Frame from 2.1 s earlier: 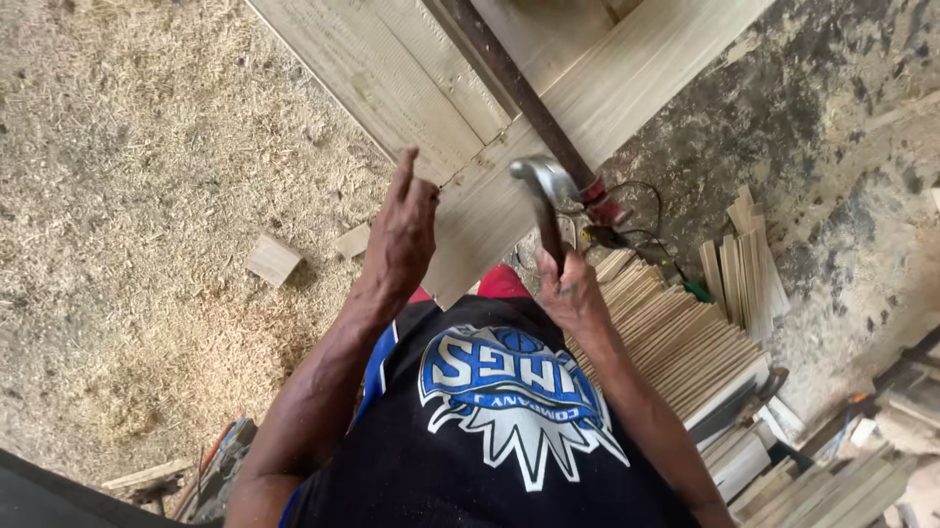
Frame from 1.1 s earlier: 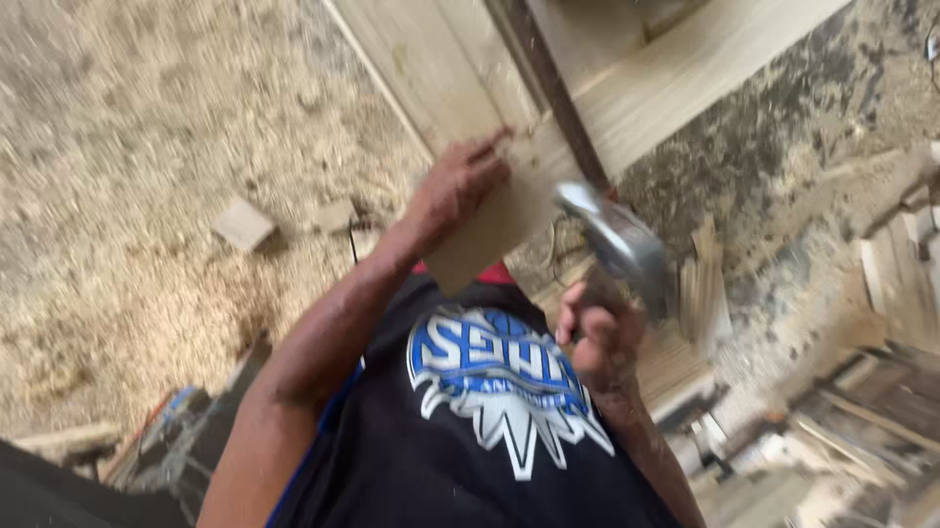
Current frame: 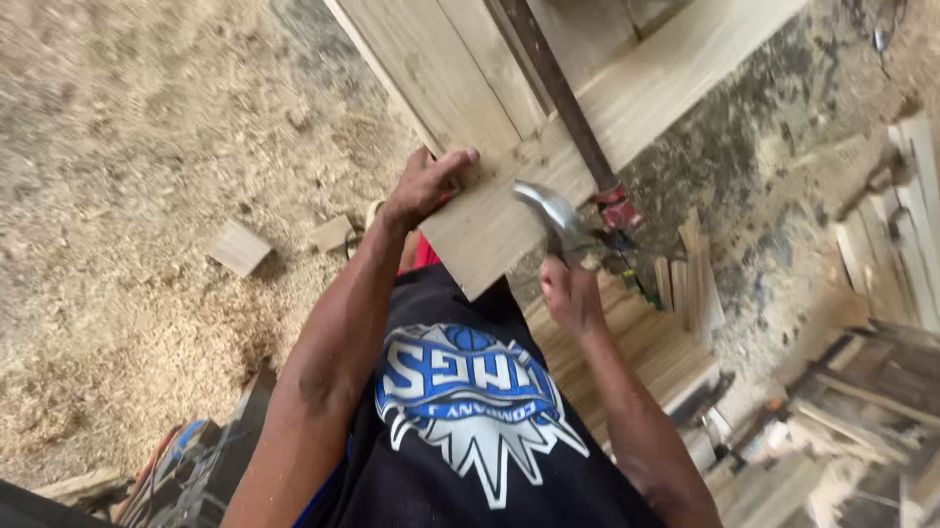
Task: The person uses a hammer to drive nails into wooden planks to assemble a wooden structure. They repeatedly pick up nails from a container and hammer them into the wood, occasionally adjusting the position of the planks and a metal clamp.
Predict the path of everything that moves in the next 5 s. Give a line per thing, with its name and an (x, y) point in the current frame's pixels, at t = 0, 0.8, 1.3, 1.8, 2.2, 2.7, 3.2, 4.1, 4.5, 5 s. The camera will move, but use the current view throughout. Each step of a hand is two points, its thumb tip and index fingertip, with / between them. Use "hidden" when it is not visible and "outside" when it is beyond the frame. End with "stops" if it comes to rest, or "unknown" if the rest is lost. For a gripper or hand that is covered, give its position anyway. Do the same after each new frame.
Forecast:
claw hammer with wooden handle: (558, 235) (569, 196) (475, 69) (475, 69) (475, 69) (475, 69) (475, 69) (475, 69) (475, 69) outside
left hand: (469, 154)/(451, 157) (461, 145)/(453, 162) (431, 134)/(426, 163) (435, 130)/(427, 158) (435, 141)/(410, 180) outside outside outside outside outside
right hand: (539, 268)/(548, 273) (560, 219)/(558, 221) (566, 15)/(577, 28) outside outside outside outside outside (466, 103)/(511, 93) outside

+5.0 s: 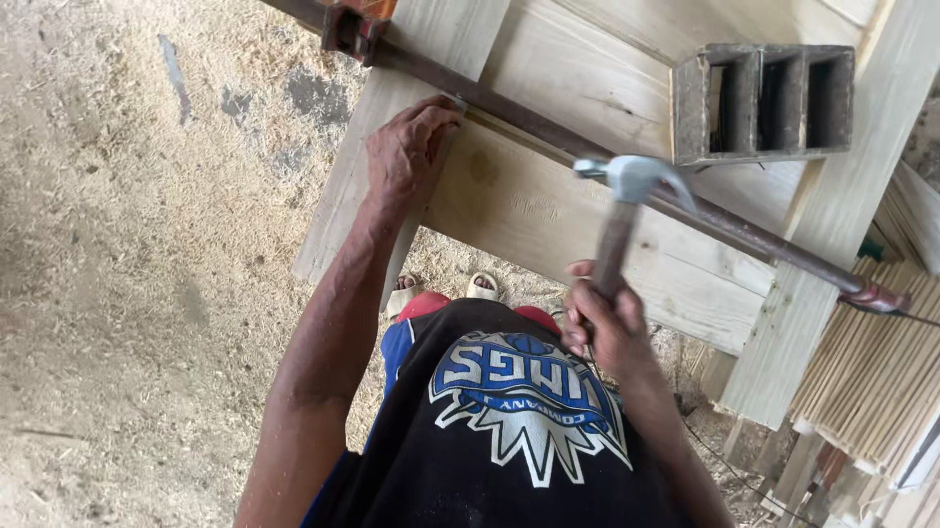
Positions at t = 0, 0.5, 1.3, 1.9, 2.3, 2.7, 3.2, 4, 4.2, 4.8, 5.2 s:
claw hammer with wooden handle: (618, 227) (569, 147) (740, 48) (790, 197) (507, 140) (563, 274) (534, 261) (553, 242) (541, 236) (563, 268) (564, 268)
small bunch of nails: hidden hidden (333, 190) (348, 209) (358, 222) (367, 234) stops
left hand: (455, 125)/(456, 114) (454, 122)/(453, 111) (304, 169)/(318, 157) (403, 228)/(400, 214) (392, 225)/(389, 209) (317, 119)/(376, 134) (360, 154)/(407, 168) (323, 156)/(324, 151) (366, 188)/(361, 177) (363, 188)/(378, 183) (397, 158)/(399, 160)
right hand: (580, 289)/(574, 273) (520, 212)/(520, 215) (694, 170)/(624, 167) (663, 254)/(609, 217) (510, 205)/(521, 220) (564, 300)/(586, 295) (525, 298)/(552, 304) (546, 286)/(583, 278) (534, 284)/(574, 274) (544, 311)/(579, 294) (544, 309)/(575, 292)

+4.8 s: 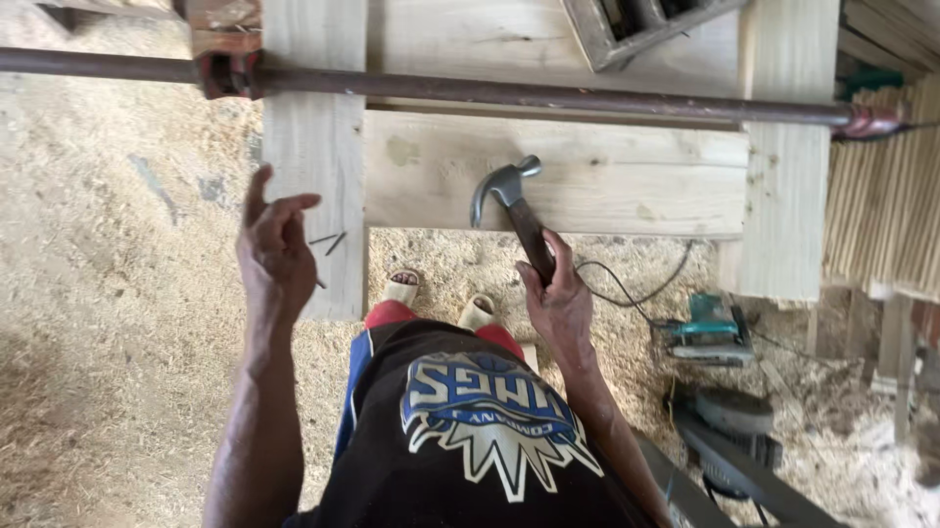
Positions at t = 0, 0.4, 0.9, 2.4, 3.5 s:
claw hammer with wooden handle: (521, 217) (523, 217) (534, 224) (467, 269) (402, 230)
single nail: hidden hidden (328, 159) (361, 192) hidden
left hand: (295, 212)/(308, 203) (315, 173)/(319, 174) (298, 159)/(302, 164) (345, 194)/(345, 185) (287, 222)/(285, 208)
right hand: (523, 267)/(551, 238) (520, 264)/(544, 237) (509, 271)/(509, 280) (429, 311)/(420, 312) (394, 256)/(398, 272)

